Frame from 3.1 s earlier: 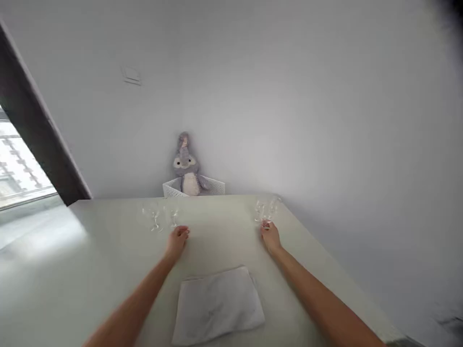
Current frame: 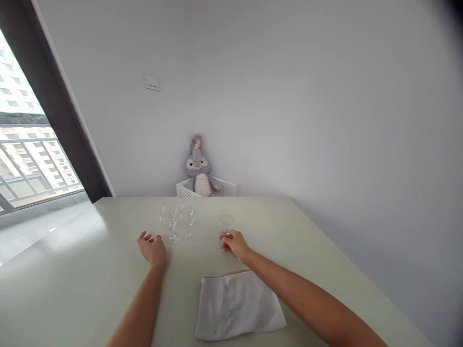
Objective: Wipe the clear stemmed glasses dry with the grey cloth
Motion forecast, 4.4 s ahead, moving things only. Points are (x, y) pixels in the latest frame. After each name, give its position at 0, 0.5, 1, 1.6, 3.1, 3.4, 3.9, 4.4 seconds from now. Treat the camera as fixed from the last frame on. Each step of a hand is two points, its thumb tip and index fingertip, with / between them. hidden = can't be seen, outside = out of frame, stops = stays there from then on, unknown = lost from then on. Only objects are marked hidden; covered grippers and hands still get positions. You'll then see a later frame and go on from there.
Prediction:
grey cloth: (239, 306) (239, 306) (239, 306) (226, 287) (266, 247) (246, 260) (233, 276) (257, 251)
clear stemmed glass: (226, 229) (175, 236) (172, 236) (172, 236) (172, 236) (172, 236) (172, 232) (222, 233)
left hand: (158, 236)/(146, 232) (153, 235)/(148, 233) (151, 236)/(149, 235) (152, 236)/(146, 237) (146, 240)/(137, 237) (170, 250)/(170, 248) (163, 236)/(172, 237) (218, 225)/(217, 227)
right hand: (222, 239)/(221, 234) (185, 245)/(181, 237) (192, 234)/(193, 222) (234, 302)/(217, 289) (259, 245)/(255, 237) (236, 261)/(231, 250) (221, 275)/(216, 270) (264, 233)/(253, 237)

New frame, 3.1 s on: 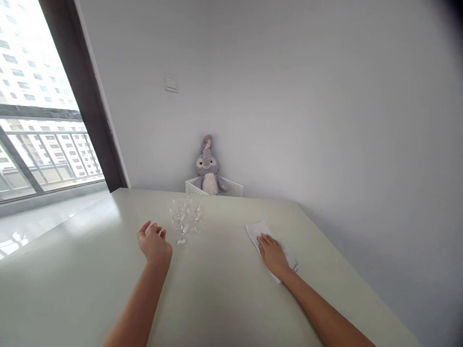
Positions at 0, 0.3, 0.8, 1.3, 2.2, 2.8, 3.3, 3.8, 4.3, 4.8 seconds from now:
grey cloth: (269, 249) (248, 260) (234, 273) (261, 251) (247, 268) (237, 273) (239, 276) (240, 267) (236, 275) (248, 269)
clear stemmed glass: (181, 225) (181, 225) (181, 223) (227, 228) (237, 238) stops
left hand: (157, 227)/(150, 224) (177, 239)/(177, 238) (172, 226)/(180, 228) (223, 221)/(222, 223) (234, 240)/(233, 227) (231, 237)/(234, 233) (230, 235)/(232, 227) (230, 238)/(232, 227) (231, 235)/(233, 229) (234, 239)/(235, 227)
right hand: (262, 245)/(259, 238) (238, 258)/(234, 247) (223, 268)/(219, 263) (267, 234)/(257, 236) (246, 243)/(236, 245) (238, 252)/(232, 247) (237, 256)/(233, 246) (239, 248)/(234, 247) (235, 258)/(232, 248) (245, 248)/(237, 247)

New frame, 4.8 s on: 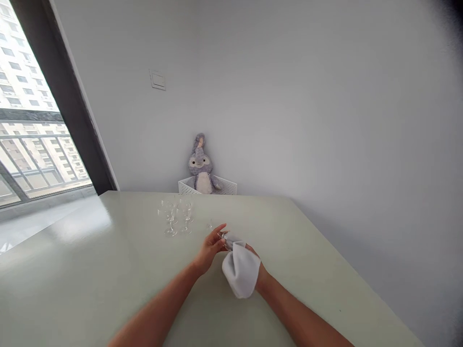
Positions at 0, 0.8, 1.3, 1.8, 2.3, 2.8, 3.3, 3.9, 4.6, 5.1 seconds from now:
grey cloth: (240, 269) (221, 279) (235, 274) (250, 258) (254, 235) (247, 262) (223, 269) (230, 281) (224, 270) (234, 275)
clear stemmed glass: (227, 241) (224, 245) (228, 242) (232, 236) (220, 224) (241, 242) (238, 228) (224, 233) (198, 222) (252, 225)
left hand: (224, 239)/(226, 227) (221, 234)/(227, 240) (223, 237)/(226, 232) (219, 238)/(227, 233) (212, 235)/(213, 242) (232, 252)/(234, 251) unknown
right hand: (236, 247)/(228, 246) (224, 261)/(221, 252) (230, 255)/(227, 254) (242, 240)/(236, 241) (253, 231)/(249, 226) (248, 232)/(247, 240) (238, 241)/(231, 241) (231, 250)/(230, 249) (231, 262)/(225, 248) (246, 233)/(243, 231)

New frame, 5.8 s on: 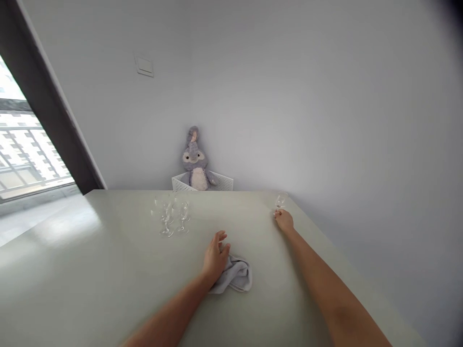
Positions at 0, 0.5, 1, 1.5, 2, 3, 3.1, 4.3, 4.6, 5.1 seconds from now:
grey cloth: (234, 275) (234, 275) (234, 275) (234, 275) (222, 268) (240, 246) (234, 248) (235, 261) (224, 259) (225, 263)
clear stemmed glass: (182, 216) (182, 216) (179, 213) (217, 221) (207, 220) (221, 226) (220, 231) (229, 235) (224, 241) (227, 240)
left hand: (227, 245)/(226, 234) (216, 240)/(216, 236) (214, 237)/(214, 237) (205, 227)/(210, 220) (196, 222)/(203, 218) (211, 229)/(215, 222) (215, 231)/(219, 223) (226, 239)/(230, 226) (221, 234)/(226, 225) (224, 237)/(227, 227)
right hand: (277, 213)/(276, 213) (229, 215)/(229, 211) (174, 216)/(184, 204) (214, 224)/(218, 211) (209, 300)/(217, 284) (254, 229)/(245, 231) (246, 235)/(233, 231) (236, 244)/(227, 240) (228, 261)/(222, 254) (229, 256)/(224, 253)

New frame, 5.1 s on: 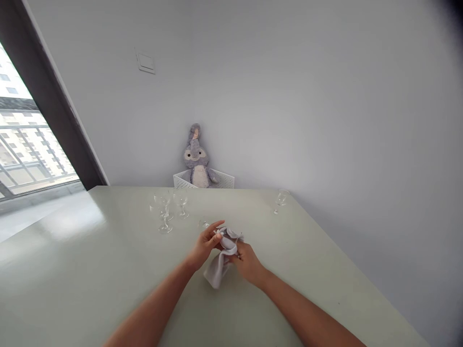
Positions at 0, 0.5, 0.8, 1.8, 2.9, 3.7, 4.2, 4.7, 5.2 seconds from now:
grey cloth: (223, 259) (227, 255) (237, 238) (247, 242) (232, 261) (234, 238) (240, 238) (235, 263) (243, 256)
clear stemmed glass: (225, 237) (228, 233) (230, 235) (242, 239) (218, 233) (213, 232) (198, 227) (211, 229) (206, 226)
left hand: (222, 234)/(226, 224) (219, 238)/(224, 228) (222, 241)/(224, 237) (234, 250)/(236, 245) (226, 239)/(223, 225) (222, 234)/(208, 222) (205, 223)/(194, 219) (213, 226)/(216, 226) (220, 234)/(203, 218)
right hand: (226, 253)/(222, 249) (235, 242)/(230, 242) (245, 237)/(237, 238) (254, 221)/(244, 226) (226, 251)/(224, 255) (232, 245)/(230, 242) (244, 239)/(236, 234) (234, 241)/(231, 245) (232, 243)/(222, 251)

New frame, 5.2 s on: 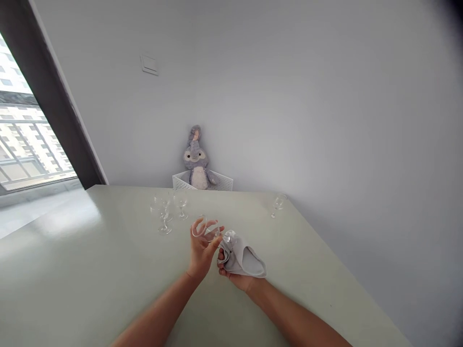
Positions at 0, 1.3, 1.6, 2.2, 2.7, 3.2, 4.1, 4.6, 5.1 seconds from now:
grey cloth: (241, 258) (216, 287) (216, 287) (216, 287) (223, 289) (238, 289) (226, 259) (226, 259) (226, 268)
clear stemmed glass: (207, 229) (264, 211) (266, 205) stops
clear stemmed glass: (182, 205) (182, 205) (182, 205) (182, 205) (182, 205) (189, 204) (221, 236) (222, 239) (224, 241)
left hand: (220, 236)/(204, 221) (222, 240)/(221, 233) (220, 237)/(222, 237) (189, 224)/(184, 222) (178, 210)/(179, 211) (183, 205)/(187, 209) (225, 242)/(220, 230) (221, 236)/(224, 227) (220, 234)/(224, 228)
right hand: (231, 245)/(221, 253) (260, 218)/(259, 219) (262, 213)/(261, 214) (236, 236)/(235, 238) (213, 267)/(216, 269) (227, 258)/(225, 256) (228, 247)/(223, 245) (225, 255)/(221, 250) (228, 251)/(225, 252)

